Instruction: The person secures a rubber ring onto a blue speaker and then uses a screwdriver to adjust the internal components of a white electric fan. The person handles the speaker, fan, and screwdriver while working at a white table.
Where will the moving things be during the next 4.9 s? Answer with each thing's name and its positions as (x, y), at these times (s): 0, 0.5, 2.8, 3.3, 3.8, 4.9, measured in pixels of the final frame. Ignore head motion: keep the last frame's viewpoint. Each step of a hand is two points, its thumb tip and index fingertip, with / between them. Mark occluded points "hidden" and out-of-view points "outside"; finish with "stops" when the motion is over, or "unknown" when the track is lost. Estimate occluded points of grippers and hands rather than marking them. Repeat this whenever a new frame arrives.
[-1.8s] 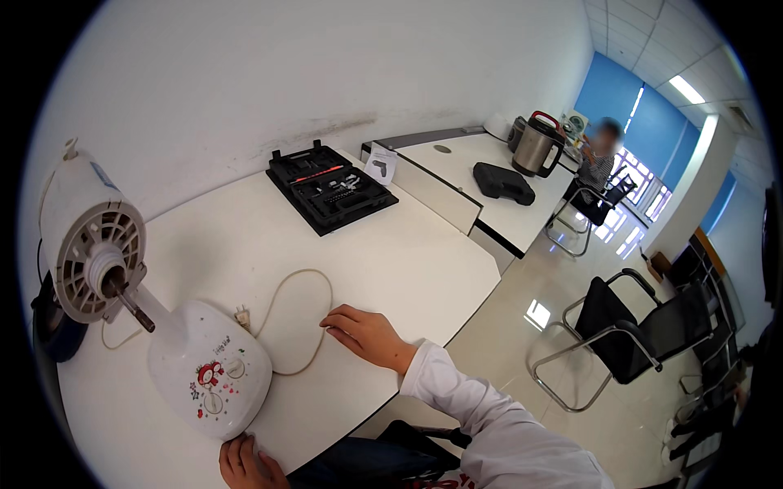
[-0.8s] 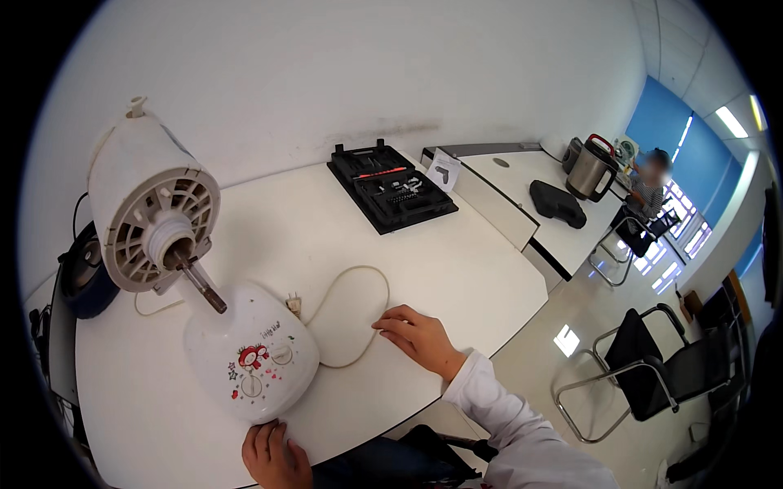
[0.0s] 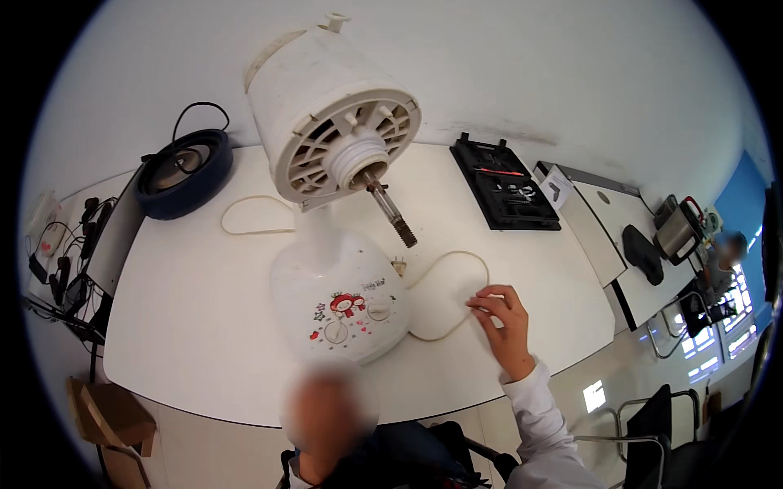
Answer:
thin metal screwdriver bit: (477, 303) (455, 206) hidden hidden hidden hidden
right hand: (480, 309)/(477, 301) (462, 219)/(472, 193) (387, 198)/(400, 196) (382, 224)/(401, 225) (404, 230)/(413, 191) (636, 295)/(634, 285)

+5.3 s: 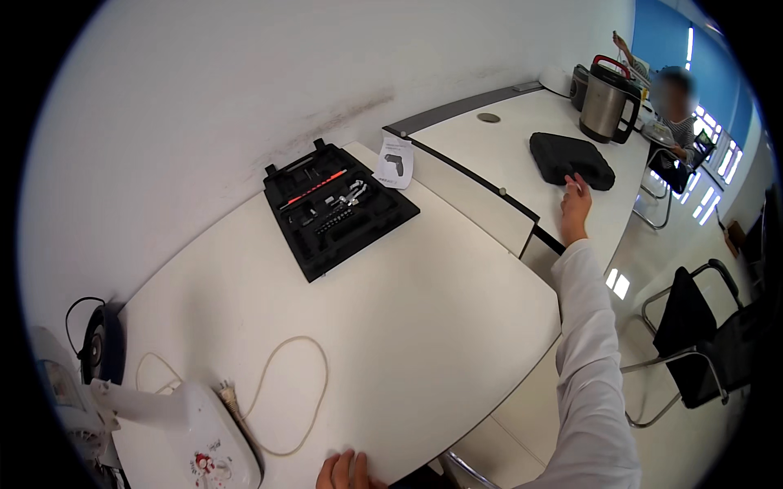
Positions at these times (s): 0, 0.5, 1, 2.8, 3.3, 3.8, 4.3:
black plastic tool case: (571, 160) (573, 158) (571, 158) (592, 202) (610, 223) (545, 278) (370, 382)
left hand: (366, 477)/(358, 455) (368, 480)/(362, 459) (370, 485)/(362, 481) (374, 472)/(365, 454) (378, 465)/(369, 448) (377, 469)/(365, 448) (336, 477)/(291, 451)
right hand: (570, 182)/(571, 174) (564, 177)/(567, 163) (564, 179)/(569, 163) (618, 207)/(614, 217) (632, 169)/(634, 177) (560, 183)/(566, 215) (427, 373)/(440, 359)

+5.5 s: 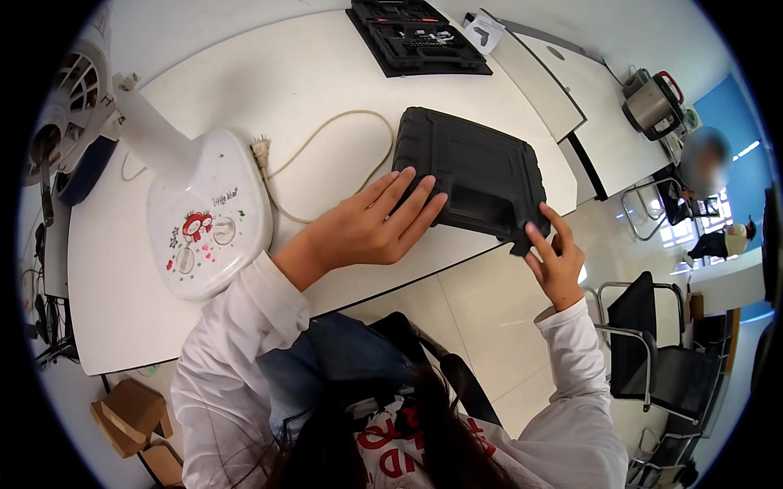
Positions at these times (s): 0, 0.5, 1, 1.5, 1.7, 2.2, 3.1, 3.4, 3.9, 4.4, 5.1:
black and red cordless screwdriver: hidden hidden hidden hidden hidden (492, 181) (492, 181) (492, 181) (498, 179) (500, 179) (580, 181)
left hand: (413, 212)/(437, 194) (414, 210)/(442, 183) (410, 201)/(444, 175) (425, 215)/(440, 186) (422, 221)/(436, 195) (368, 182)/(411, 151) (404, 246)/(422, 220) (398, 253)/(418, 225) (398, 247)/(420, 220) (398, 248)/(421, 220) (417, 247)/(424, 191)
right hand: (525, 249)/(524, 223) (526, 246)/(519, 231) (528, 239)/(520, 227) (523, 250)/(514, 237) (523, 251)/(514, 239) (590, 178)/(579, 164) (545, 82)/(548, 84) (532, 178)/(544, 184) (506, 223)/(528, 200) (511, 220)/(532, 184) (559, 250)/(555, 206)

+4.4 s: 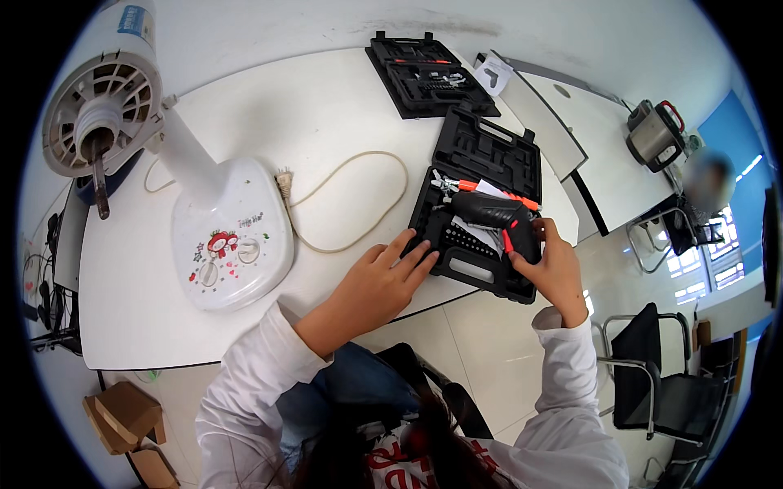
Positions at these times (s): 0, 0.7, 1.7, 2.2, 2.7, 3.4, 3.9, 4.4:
black plastic tool case: (482, 213) (482, 211) (482, 211) (482, 211) (482, 211) (477, 218) (481, 222) (477, 232)
black and red cordless screwdriver: (504, 218) (572, 218) (426, 282) (428, 287) (400, 286) (430, 302) (413, 309) (390, 317)
left hand: (408, 280)/(431, 255) (426, 278)/(434, 228) (369, 252)/(405, 244) (361, 253)/(404, 243) (315, 253)/(372, 241) (380, 257)/(427, 264) (365, 259)/(410, 269) (348, 263)/(398, 265)
right hand: (514, 255)/(535, 221) (555, 281)/(554, 242) (478, 318)/(422, 307) (461, 333)/(417, 317) (504, 325)/(476, 298) (532, 138)/(541, 139) (579, 270)/(578, 253) (505, 313)/(533, 265)

